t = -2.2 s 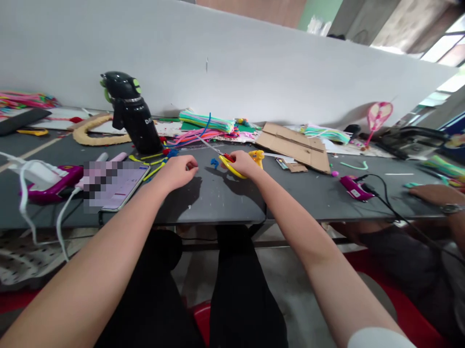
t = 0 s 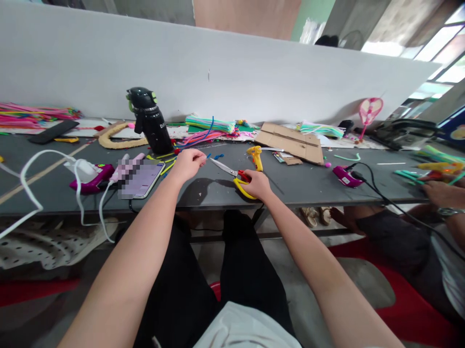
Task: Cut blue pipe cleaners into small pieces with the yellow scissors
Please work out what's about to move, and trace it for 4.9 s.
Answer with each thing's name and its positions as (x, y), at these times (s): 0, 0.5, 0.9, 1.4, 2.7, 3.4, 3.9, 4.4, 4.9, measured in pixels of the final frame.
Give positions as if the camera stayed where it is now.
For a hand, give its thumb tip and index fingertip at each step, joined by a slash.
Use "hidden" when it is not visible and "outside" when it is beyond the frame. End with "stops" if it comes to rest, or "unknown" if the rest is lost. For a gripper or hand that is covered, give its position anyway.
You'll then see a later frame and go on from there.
left hand: (207, 159)/(206, 162) (211, 156)/(210, 160) (200, 165)/(203, 166) (206, 162)/(208, 163) (212, 160)/(210, 163) (211, 159)/(209, 160) (212, 161)/(210, 162) (211, 162)/(209, 162) (204, 150)/(202, 151)

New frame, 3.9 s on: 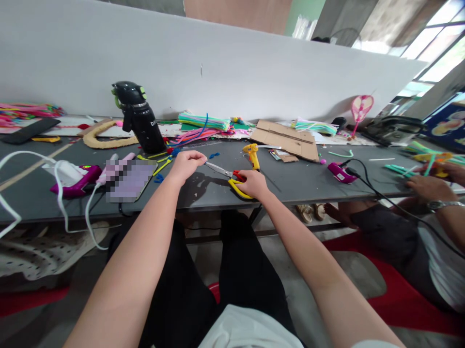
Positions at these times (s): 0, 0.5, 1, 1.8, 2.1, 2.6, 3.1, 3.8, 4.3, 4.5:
left hand: (208, 160)/(206, 161) (207, 161)/(205, 161) (199, 148)/(197, 150) (203, 157)/(200, 162) stops

